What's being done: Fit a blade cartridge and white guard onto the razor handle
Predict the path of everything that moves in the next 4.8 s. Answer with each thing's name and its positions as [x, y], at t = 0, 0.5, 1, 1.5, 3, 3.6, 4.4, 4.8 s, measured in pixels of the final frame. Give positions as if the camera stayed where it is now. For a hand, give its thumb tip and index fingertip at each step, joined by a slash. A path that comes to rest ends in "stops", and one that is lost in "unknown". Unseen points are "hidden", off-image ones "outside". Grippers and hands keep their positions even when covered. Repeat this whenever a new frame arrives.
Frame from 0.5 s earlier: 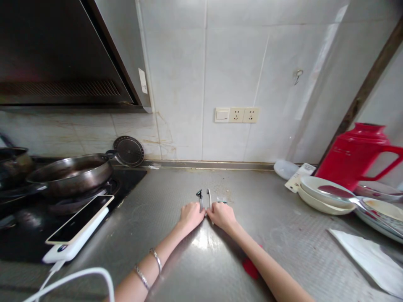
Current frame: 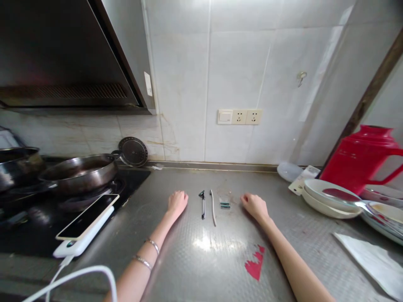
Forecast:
black and silver razor handle: [203, 204] [203, 204] [203, 204] [203, 204] [195, 198] [196, 200] stops
left hand: [186, 195]/[184, 199] [186, 194]/[183, 187] [187, 196]/[183, 188] [186, 195]/[183, 189] [198, 191]/[200, 193] [199, 190]/[201, 198] stops
right hand: [243, 197]/[245, 203] [246, 196]/[247, 190] [245, 197]/[245, 193] stops

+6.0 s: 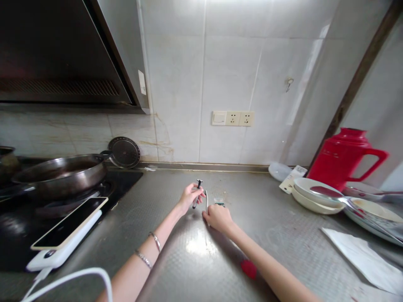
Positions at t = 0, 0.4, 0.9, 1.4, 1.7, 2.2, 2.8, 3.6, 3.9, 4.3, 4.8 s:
white toothbrush: [207, 206] [216, 189] [223, 184] [218, 187] [220, 184] [218, 187] [219, 185] [219, 187] [220, 186] [219, 187] [216, 189]
left hand: [204, 189]/[201, 189] [204, 188]/[203, 188] [206, 189]/[206, 193] [205, 190]/[204, 195] stops
right hand: [204, 211]/[210, 215] [218, 195]/[218, 203] [226, 187]/[228, 195] [222, 189]/[225, 195] [223, 187]/[227, 191] [222, 189]/[225, 193] stops

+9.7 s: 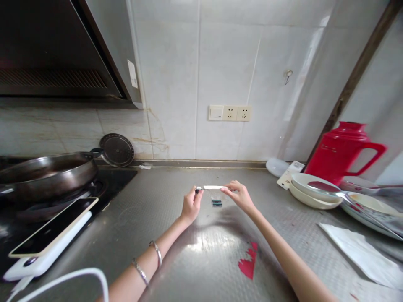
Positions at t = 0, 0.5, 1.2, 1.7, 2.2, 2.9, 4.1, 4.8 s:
black and silver razor handle: [196, 193] [197, 190] [197, 191] [198, 193] [198, 196] [199, 197] [198, 197] [205, 202]
white toothbrush: [220, 188] [230, 175] [213, 194] [215, 196] [210, 205] [211, 203] [226, 181] [220, 191]
left hand: [202, 192]/[199, 199] [203, 187]/[199, 197] [199, 192]/[201, 198] [201, 195]/[202, 201] [202, 197]/[203, 202] [203, 197]/[204, 201] [198, 191]/[203, 198] [204, 194]/[209, 205]
right hand: [222, 189]/[222, 192] [231, 182]/[228, 184] [215, 200]/[213, 189] [215, 210]/[214, 198] [210, 216]/[212, 203] [209, 217]/[213, 203] [230, 178]/[232, 192] [222, 185]/[225, 199]

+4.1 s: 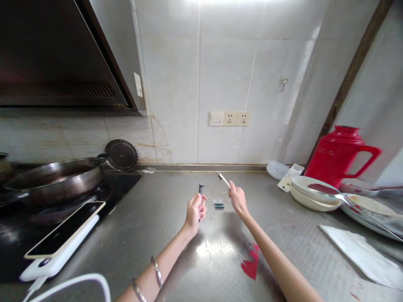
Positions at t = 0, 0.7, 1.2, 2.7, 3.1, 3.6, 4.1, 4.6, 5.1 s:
black and silver razor handle: [200, 200] [207, 204] [208, 203] [205, 211] [203, 209] [202, 207] [203, 209] [202, 203] [202, 203]
white toothbrush: [227, 184] [221, 194] [223, 194] [216, 196] [219, 193] [222, 193] [218, 195] [227, 180] [213, 206]
left hand: [201, 193]/[205, 200] [207, 196]/[211, 206] [209, 198]/[209, 208] [203, 203]/[207, 208] [201, 202]/[205, 207] [201, 200]/[205, 206] [203, 200]/[206, 208] [204, 195]/[207, 203] [201, 194]/[205, 208]
right hand: [231, 181]/[233, 195] [224, 188]/[227, 201] [226, 189]/[229, 202] [221, 190]/[226, 203] [223, 190]/[226, 201] [226, 189]/[228, 201] [224, 190]/[226, 202] [230, 182]/[227, 193] [216, 217]/[213, 225]

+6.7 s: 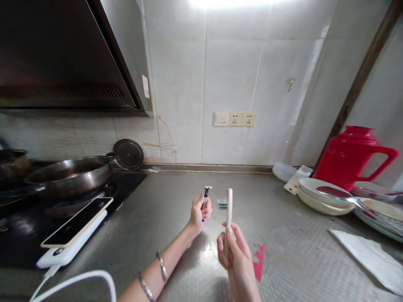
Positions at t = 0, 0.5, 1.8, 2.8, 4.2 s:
white toothbrush: [229, 218] [240, 200] [229, 201] [234, 192] [218, 223]
right hand: [227, 228]/[219, 228] [245, 200]/[246, 214] [232, 193]/[239, 207] [233, 197]/[233, 202] [216, 207]/[220, 211]

